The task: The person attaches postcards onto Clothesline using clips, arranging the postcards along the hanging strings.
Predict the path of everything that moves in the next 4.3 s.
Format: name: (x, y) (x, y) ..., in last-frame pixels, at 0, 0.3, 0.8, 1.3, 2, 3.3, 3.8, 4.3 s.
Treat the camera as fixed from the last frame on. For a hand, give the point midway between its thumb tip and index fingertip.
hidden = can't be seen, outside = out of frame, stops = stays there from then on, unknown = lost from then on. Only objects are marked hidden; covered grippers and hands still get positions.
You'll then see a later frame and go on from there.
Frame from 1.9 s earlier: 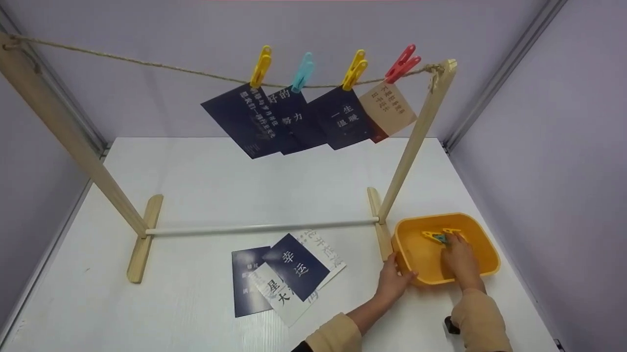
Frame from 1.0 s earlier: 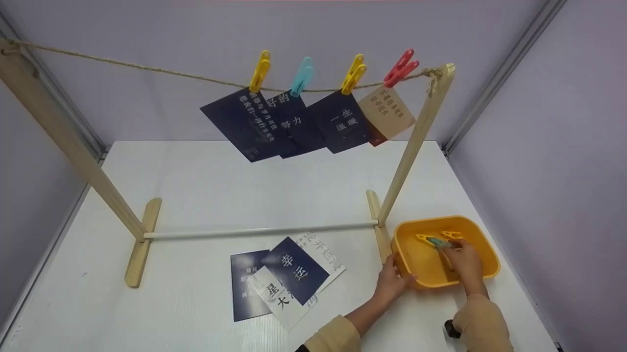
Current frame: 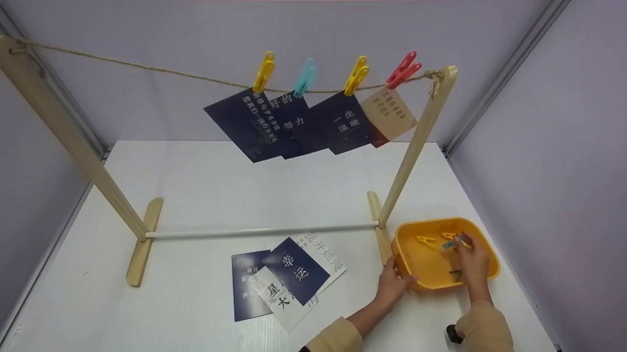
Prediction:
light blue clothespin: (452, 243) (453, 241) (453, 243) (445, 233) (389, 230) (360, 218) (308, 178) (261, 72)
navy postcard reading 幸运: (296, 270) (296, 270) (296, 270) (296, 270) (298, 269) (278, 246) (255, 205) (222, 153)
left hand: (406, 265) (406, 265) (406, 265) (370, 266) (284, 265) (256, 237) (225, 203) (193, 152)
right hand: (458, 235) (456, 236) (456, 238) (448, 232) (394, 230) (363, 218) (315, 173) (269, 71)

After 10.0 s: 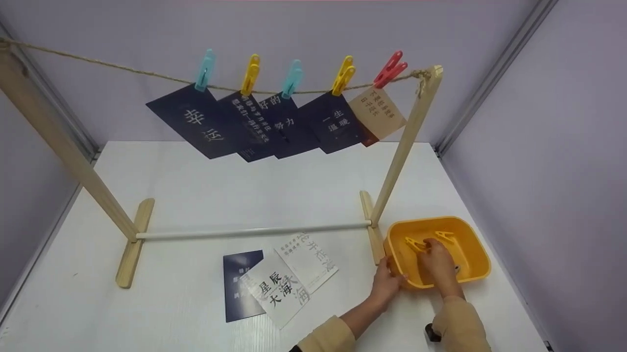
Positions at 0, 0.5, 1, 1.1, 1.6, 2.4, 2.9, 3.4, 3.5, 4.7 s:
yellow clothespin: (416, 244) (424, 242) (431, 240) (431, 239) (428, 239) (422, 244) (422, 244) (421, 244) (421, 243) (376, 207)
white postcard with gray 花开 lettering: (307, 259) (307, 259) (307, 259) (307, 259) (307, 259) (307, 259) (310, 263) (313, 266) (312, 257) (213, 204)
left hand: (398, 265) (396, 265) (397, 265) (396, 265) (396, 265) (310, 251) (298, 255) (295, 254) (292, 251) (195, 200)
right hand: (421, 246) (424, 239) (428, 238) (428, 237) (428, 239) (426, 239) (425, 238) (425, 238) (425, 239) (394, 206)

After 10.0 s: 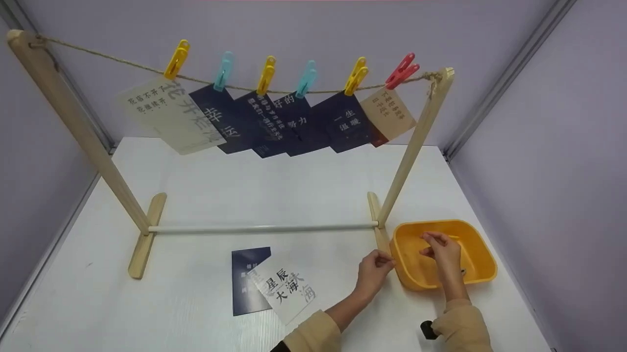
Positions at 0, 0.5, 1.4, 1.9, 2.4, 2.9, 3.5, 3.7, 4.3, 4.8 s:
gray clothespin: (463, 273) hidden hidden hidden (450, 257) (456, 257) (466, 253) stops
left hand: (391, 261) (403, 259) (402, 261) (402, 262) (402, 262) (404, 264) (403, 264) (403, 264) (403, 264) (400, 270)
right hand: (426, 234) (427, 242) (453, 262) (452, 265) (445, 263) (446, 257) (461, 250) stops

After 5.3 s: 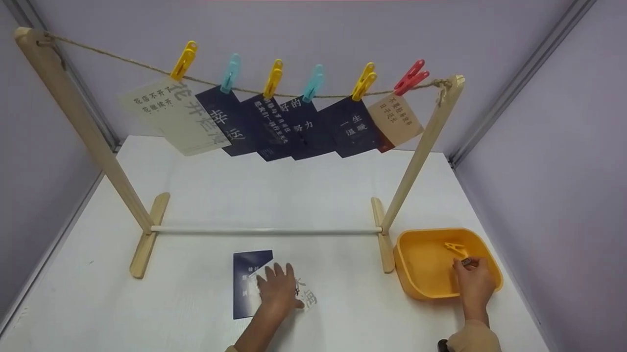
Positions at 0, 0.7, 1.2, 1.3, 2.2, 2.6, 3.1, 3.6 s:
gray clothespin: (469, 263) (469, 263) (468, 262) (468, 263) (462, 262) (437, 226) (318, 188) (184, 74)
white postcard reading 星辰大海: (285, 290) (291, 291) (297, 288) (300, 287) (283, 269) (270, 260) (214, 204) (135, 128)
left hand: (298, 287) (282, 270) (283, 266) (284, 267) (269, 252) (251, 237) (190, 191) (106, 119)
right hand: (462, 260) (460, 260) (460, 260) (460, 260) (457, 258) (439, 225) (321, 186) (194, 82)

